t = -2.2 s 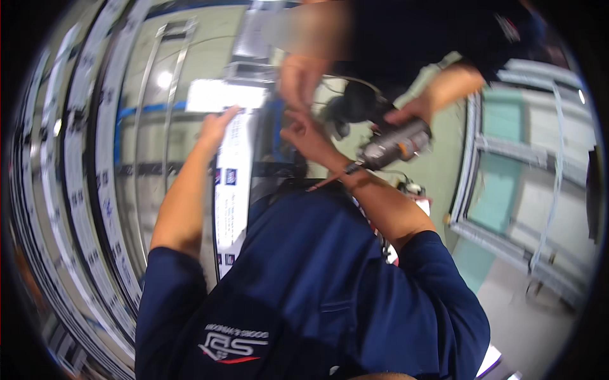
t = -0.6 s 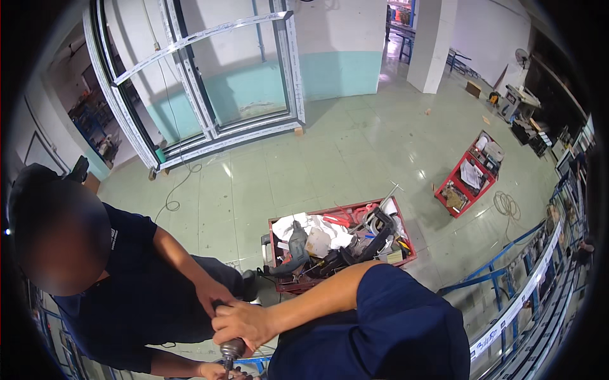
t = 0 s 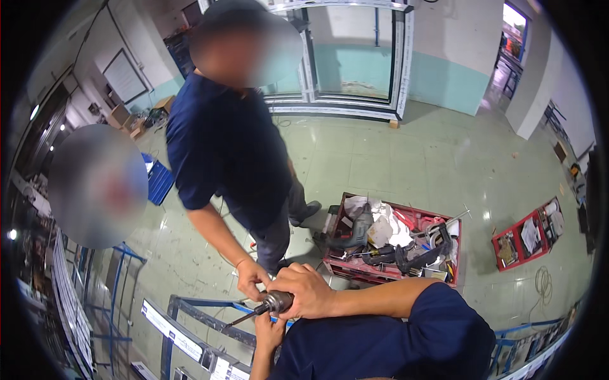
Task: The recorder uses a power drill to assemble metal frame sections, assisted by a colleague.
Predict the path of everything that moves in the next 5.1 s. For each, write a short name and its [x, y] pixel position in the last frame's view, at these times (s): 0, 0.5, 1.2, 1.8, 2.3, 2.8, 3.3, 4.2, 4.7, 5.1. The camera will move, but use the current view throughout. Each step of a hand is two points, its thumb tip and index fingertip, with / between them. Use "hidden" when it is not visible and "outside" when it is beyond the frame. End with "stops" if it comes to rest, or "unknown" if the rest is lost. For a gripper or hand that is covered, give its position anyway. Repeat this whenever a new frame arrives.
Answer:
grey pneumatic screwdriver with long bit: [276, 302] [273, 301] [248, 267] [219, 286] [190, 304] [195, 294] [199, 295] [186, 301] [189, 316] [196, 348]
small metal screw: hidden hidden hidden hidden [205, 319] [208, 327] [219, 350] [211, 352] [213, 358] [221, 365]
left hand: [281, 311]/[278, 309] [264, 307]/[268, 303] [241, 292]/[254, 293] [229, 313]/[234, 307] [208, 325]/[211, 321] [213, 336]/[214, 333] [219, 362]/[221, 363] [209, 356]/[212, 355] [211, 360]/[213, 358] [220, 369]/[221, 363]
right hand: [279, 313]/[270, 290] [274, 314]/[266, 291] [256, 267]/[253, 247] [227, 286]/[227, 293] [209, 314]/[199, 310] [216, 305]/[209, 306] [211, 295]/[203, 299] [196, 299]/[188, 306] [200, 313]/[193, 320] [203, 334]/[196, 340]

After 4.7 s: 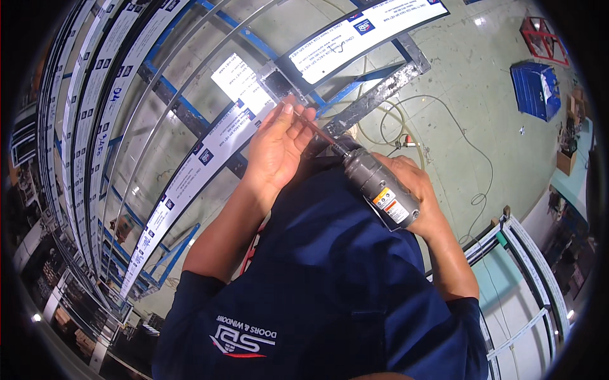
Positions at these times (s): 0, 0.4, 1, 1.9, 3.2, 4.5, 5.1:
grey pneumatic screwdriver with long bit: [379, 188] [316, 169] [286, 154] [251, 130] [244, 126] [268, 132] [294, 137]
small metal screw: [288, 106] [273, 95] [268, 90] [261, 88] [257, 94] [265, 85] hidden
left hand: [286, 106]/[291, 100] [266, 92]/[278, 93] [261, 89]/[275, 89] [254, 86]/[266, 86] [250, 90]/[261, 92] [261, 94]/[274, 69] [270, 92]/[279, 73]
right hand: [372, 197]/[372, 160] [333, 186]/[332, 146] [318, 167]/[311, 127] [285, 160]/[293, 130] [285, 147]/[288, 128] [281, 145]/[291, 126] [277, 151]/[297, 126]

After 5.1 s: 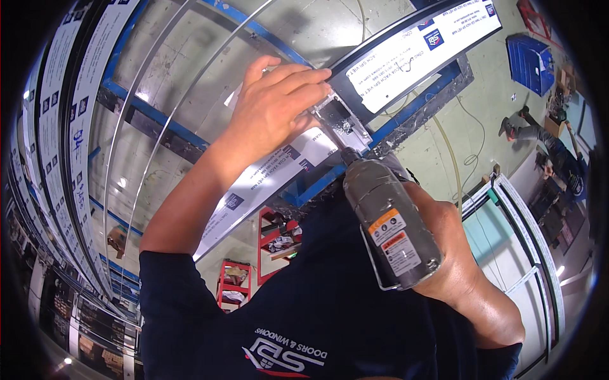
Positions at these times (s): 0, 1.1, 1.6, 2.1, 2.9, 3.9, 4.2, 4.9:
grey pneumatic screwdriver with long bit: [388, 220] [401, 212] [436, 176] [434, 172] [423, 187] [410, 203] [409, 211] [428, 191]
left hand: [307, 113]/[324, 91] [309, 113]/[327, 87] [335, 166]/[334, 139] [395, 197]/[385, 186] [396, 203]/[392, 184] [380, 214]/[375, 197] [387, 203]/[379, 191] [390, 197]/[392, 185]
right hand: [375, 242]/[385, 200] [387, 229]/[415, 203] [413, 220]/[420, 189] [414, 216]/[414, 188] [403, 230]/[402, 182] [390, 236]/[388, 198] [386, 239]/[393, 193] [400, 231]/[399, 200]

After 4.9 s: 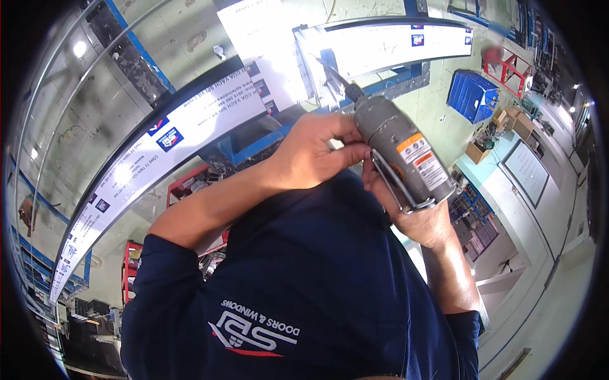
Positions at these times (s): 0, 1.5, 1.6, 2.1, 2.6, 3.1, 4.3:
grey pneumatic screwdriver with long bit: [402, 150] [391, 168] [394, 169] [392, 170] [384, 170] [384, 164] [382, 154]
left hand: [361, 152]/[365, 140] [280, 113]/[295, 51] [279, 113]/[296, 57] [277, 115]/[296, 66] [278, 116]/[295, 67] [277, 117]/[296, 67] [284, 113]/[295, 66]
right hand: [368, 187]/[370, 156] [367, 191]/[375, 151] [367, 192]/[375, 153] [364, 194]/[372, 156] [362, 190]/[372, 155] [361, 188]/[370, 151] [365, 174]/[368, 138]

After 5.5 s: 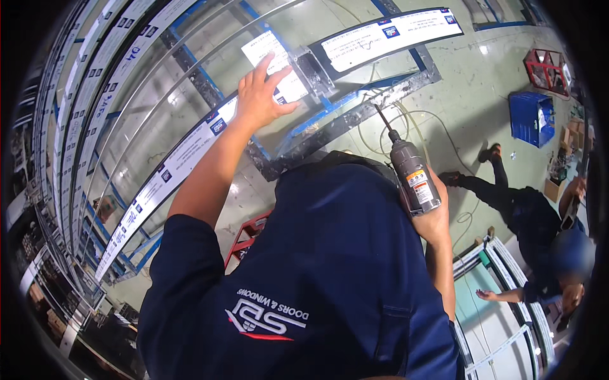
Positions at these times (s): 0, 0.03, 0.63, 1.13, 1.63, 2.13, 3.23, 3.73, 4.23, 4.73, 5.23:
grey pneumatic screwdriver with long bit: [413, 176] [416, 179] [446, 208] [450, 215] [439, 216] [404, 233] [278, 291] [229, 282] [237, 283] stops
left hand: [293, 104]/[290, 69] [293, 104]/[290, 69] [292, 105]/[271, 67] [279, 105]/[257, 74] [285, 109]/[281, 75] [291, 109]/[288, 84] [343, 266]/[349, 271] [336, 253]/[338, 252] [305, 239]/[309, 242] [296, 233]/[301, 230] [301, 243]/[302, 244]
right hand: [400, 192]/[405, 167] [403, 194]/[409, 170] [429, 219]/[438, 210] [433, 220]/[435, 220] [412, 221]/[420, 218] [383, 239]/[393, 236] [280, 283]/[291, 291] [236, 270]/[234, 271] [241, 274]/[241, 277] stops

